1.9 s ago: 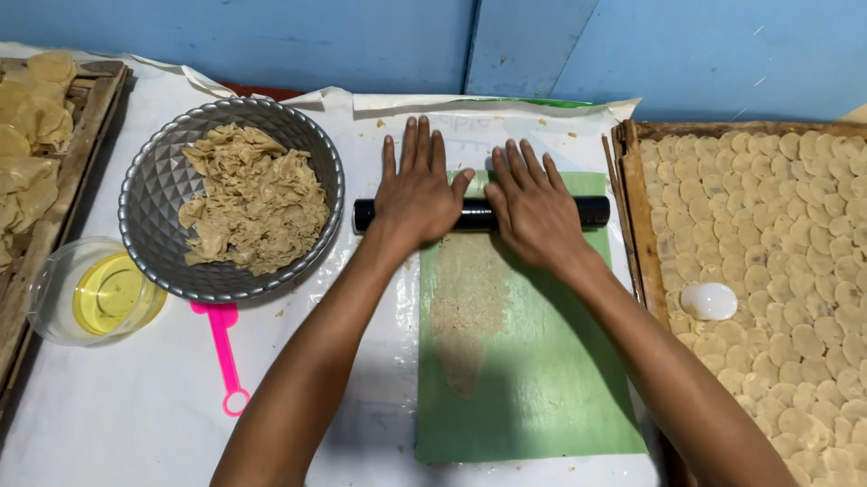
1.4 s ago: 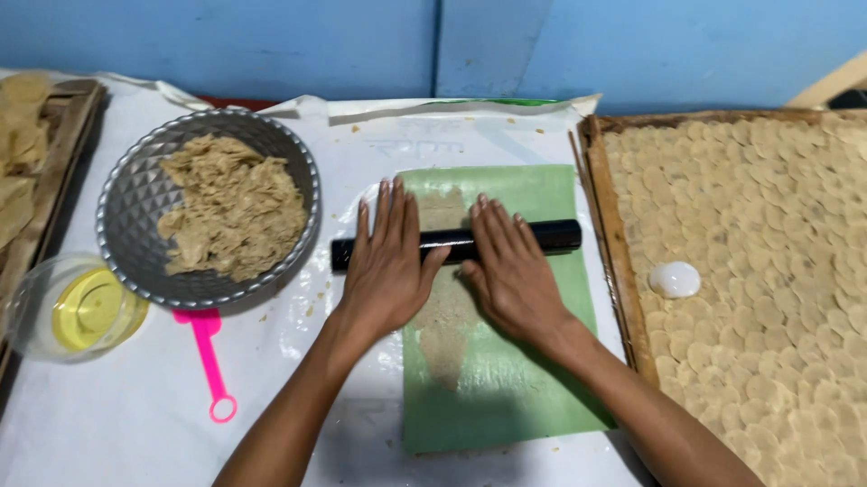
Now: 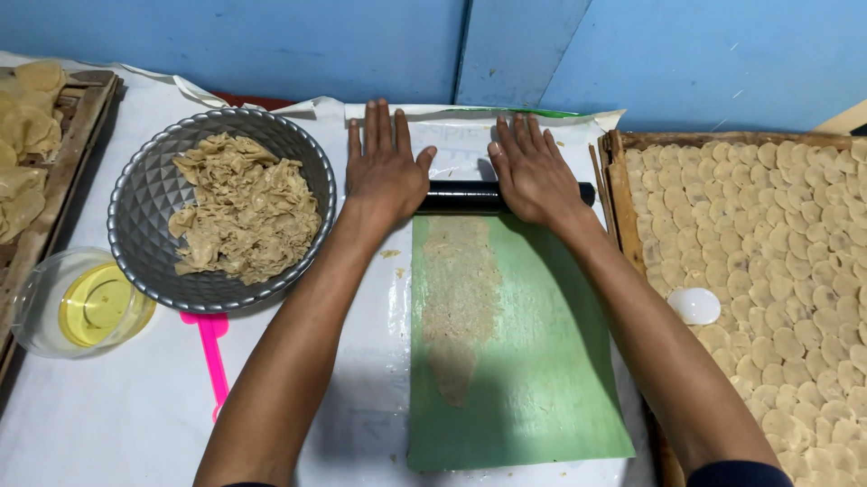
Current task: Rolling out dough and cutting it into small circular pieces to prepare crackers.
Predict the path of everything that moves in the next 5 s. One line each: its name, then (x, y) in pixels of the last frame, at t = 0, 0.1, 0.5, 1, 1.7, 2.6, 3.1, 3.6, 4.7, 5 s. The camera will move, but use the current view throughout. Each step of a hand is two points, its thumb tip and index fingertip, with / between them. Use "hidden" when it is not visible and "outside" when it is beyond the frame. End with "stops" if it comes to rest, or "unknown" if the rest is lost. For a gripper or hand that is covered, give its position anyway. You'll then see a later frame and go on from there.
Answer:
black rolling pin: (470, 196) (468, 197) (465, 233) (432, 273) (436, 261) (446, 244) (437, 219) (420, 196) (418, 188) (419, 187)
left hand: (432, 144)/(398, 116) (429, 139)/(395, 108) (427, 253)/(422, 216) (390, 289)/(386, 283) (396, 283)/(396, 277) (403, 273)/(399, 266) (397, 270)/(390, 255) (399, 257)/(365, 239) stops
right hand: (489, 147)/(499, 122) (497, 146)/(502, 129) (502, 198)/(499, 174) (291, 225)/(276, 193) (294, 191)/(291, 185) (295, 191)/(300, 188) (282, 184)/(265, 156) (482, 205)/(484, 181) (419, 240)/(424, 237) (462, 206)/(457, 195)

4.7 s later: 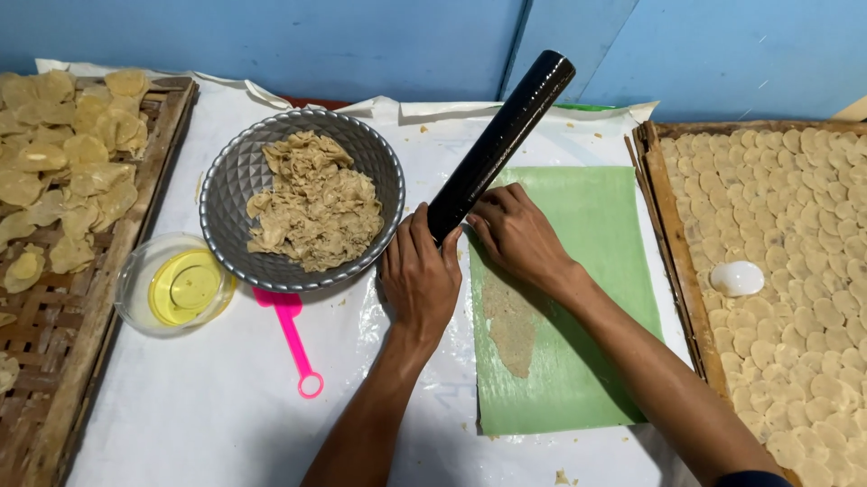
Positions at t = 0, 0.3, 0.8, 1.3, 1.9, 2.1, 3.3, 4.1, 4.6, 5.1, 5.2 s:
black rolling pin: (480, 165) (481, 164) (523, 225) (508, 271) (506, 271) (501, 255) (517, 309) (519, 262) (513, 268) (513, 275) (506, 256)
green mat: (565, 295) (563, 298) (582, 362) stops
flattened dough sheet: (509, 289) (511, 285) (526, 355) (527, 338) (527, 349) (528, 351) (520, 342) (524, 326) (526, 343) stops
left hand: (459, 224)/(423, 208) (458, 229)/(423, 211) (479, 263)/(459, 219) (475, 288)/(474, 247) (488, 282)/(458, 235) (482, 244)/(448, 209) (466, 330)/(457, 292) (487, 265)/(450, 222) (484, 247)/(442, 212) (476, 299)/(458, 262) (477, 281)/(457, 243)
right hand: (473, 218)/(476, 216) (511, 187)/(506, 178) (543, 273)/(545, 263) (513, 271)/(511, 229) (509, 260)/(508, 217) (505, 219)/(504, 189) (527, 343)/(526, 290) (512, 256)/(514, 211) (508, 241)/(511, 203) (519, 276)/(514, 232) (512, 252)/(510, 210)

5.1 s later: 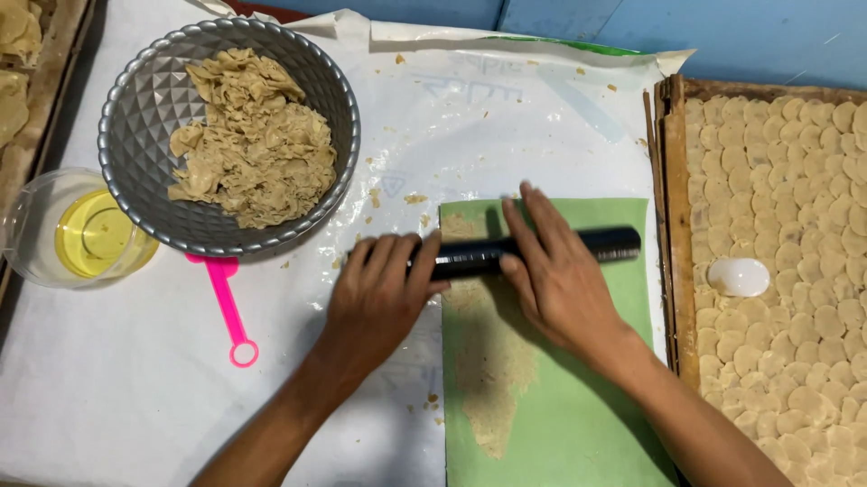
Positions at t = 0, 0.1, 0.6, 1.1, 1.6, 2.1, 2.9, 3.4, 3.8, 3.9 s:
black rolling pin: (493, 256) (489, 231) (500, 264) (507, 292) (500, 235) (502, 259) (503, 276) (501, 238) (503, 215) (505, 224)
flattened dough sheet: (490, 335) (491, 334) (488, 331) (491, 342) (495, 326) (490, 319) (488, 326) (493, 325) (496, 318) (498, 319)
left hand: (447, 279)/(431, 232) (451, 258)/(432, 208) (456, 339)/(442, 275) (450, 337)/(442, 304) (470, 225)/(433, 173) (470, 300)/(436, 235) (438, 307)/(441, 260) (434, 238)/(445, 212) (442, 244)/(443, 191) (439, 264)/(445, 212)
right hand: (500, 258)/(503, 202) (496, 228)/(502, 173) (501, 308)/(523, 245) (517, 330)/(530, 283) (497, 215)/(506, 170) (499, 281)/(520, 218) (505, 308)/(521, 243) (506, 256)/(513, 215) (505, 231)/(506, 180) (510, 249)/(507, 201)

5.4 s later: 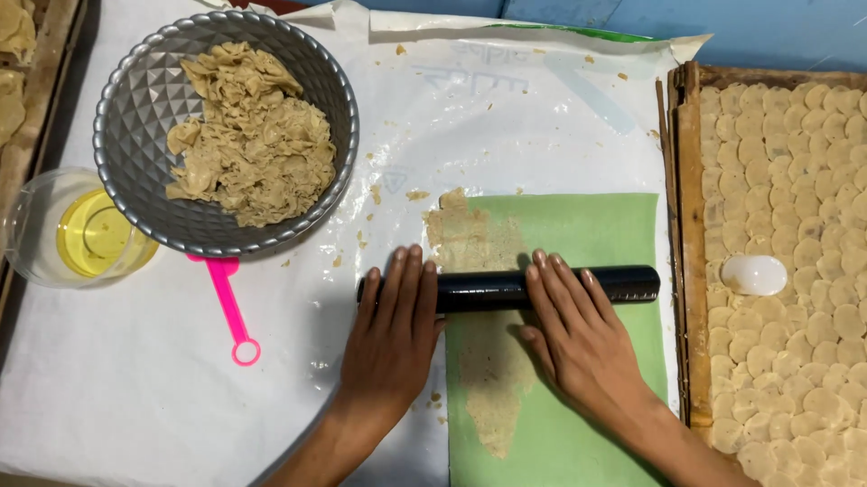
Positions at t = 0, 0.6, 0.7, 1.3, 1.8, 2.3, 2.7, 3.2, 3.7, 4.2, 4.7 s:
black rolling pin: (508, 289) (508, 248) (505, 231) (520, 293) (520, 264) (508, 295) (520, 317) (518, 317) (516, 325) (519, 325) (504, 268)
flattened dough sheet: (492, 327) (495, 335) (495, 335) (493, 331) (502, 340) (491, 348) stops
left hand: (448, 317)/(428, 263) (458, 264)/(432, 204) (462, 215)/(430, 162) (454, 346)/(439, 291) (475, 285)/(449, 220) (465, 368)/(440, 299) (464, 385)/(454, 325) (464, 384)/(452, 327) (461, 366)/(457, 312) (463, 348)/(459, 299) (441, 268)/(446, 240)
right hand: (517, 330)/(533, 264) (505, 247)/(510, 186) (509, 204)/(515, 153) (519, 350)/(535, 284) (516, 268)/(533, 202) (484, 267)/(462, 227) (429, 265)/(437, 219) (457, 232)/(449, 220) (469, 256)/(468, 248) (471, 250)/(471, 247) (525, 251)/(526, 233)

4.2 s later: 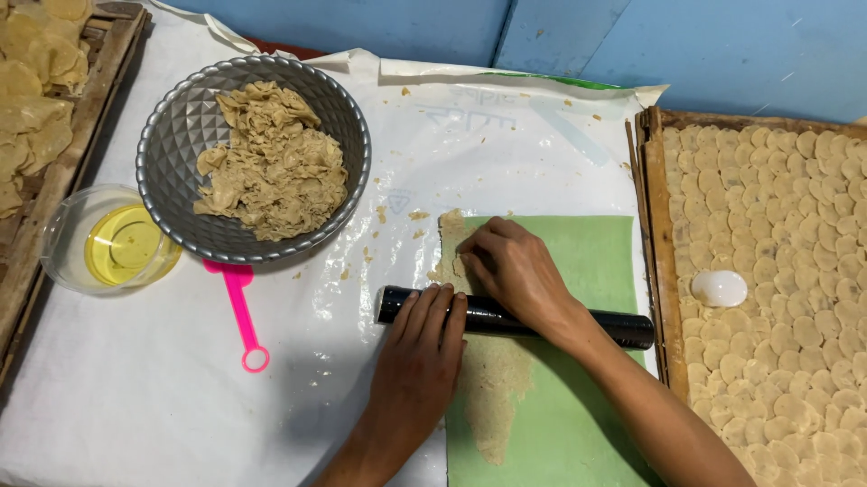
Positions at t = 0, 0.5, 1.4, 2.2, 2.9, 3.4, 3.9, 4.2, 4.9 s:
black rolling pin: (515, 318) (499, 271) (514, 259) (506, 280) (509, 283) (505, 254) (508, 268) (503, 228) (498, 220)
flattened dough sheet: (492, 341) (492, 341) (508, 319) (490, 323) (492, 332) (494, 326) (488, 328) (489, 318) (487, 332)
left hand: (465, 342)/(461, 296) (444, 272)/(448, 247) (457, 273)/(456, 249) (472, 335)/(443, 269) (460, 321)/(437, 269) (482, 284)/(436, 213) (470, 315)/(439, 252) (478, 241)/(437, 186) (477, 223)/(431, 169)
right hand: (469, 257)/(469, 255) (517, 255)/(517, 241) (518, 273)/(530, 223) (514, 304)/(529, 246) (516, 303)/(530, 244) (506, 238)/(516, 192) (493, 305)/(510, 252) (485, 228)/(502, 180) (486, 199)/(499, 156)

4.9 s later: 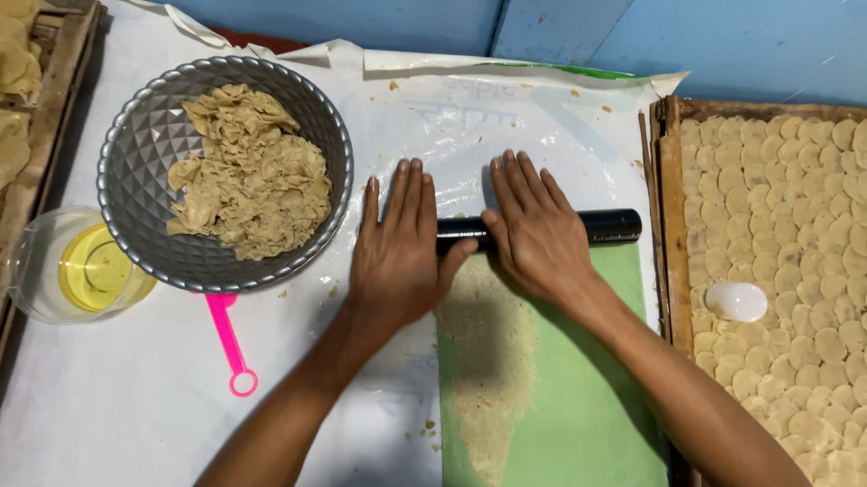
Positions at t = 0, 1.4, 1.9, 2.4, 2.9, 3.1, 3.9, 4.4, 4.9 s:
black rolling pin: (499, 234) (460, 196) (471, 194) (469, 192) (473, 194) (471, 196) (479, 196) (507, 247) (509, 239)
small dough scrap: hidden (457, 200) (466, 199) (471, 260) (473, 266) (462, 262) (469, 256) hidden hidden
left hand: (476, 239)/(426, 179) (399, 203)/(395, 213) (418, 209)/(404, 214) (415, 203)/(399, 210) (424, 207)/(410, 204) (436, 221)/(417, 202) (439, 237)/(425, 201) (438, 267)/(437, 234) (459, 255)/(429, 206)
right hand: (486, 213)/(500, 163) (473, 214)/(460, 171) (478, 201)/(470, 190) (481, 267)/(481, 253) (482, 269)/(479, 256) (473, 266)/(474, 251) (506, 246)/(503, 230) (514, 229)/(516, 195) (509, 234)/(513, 189)

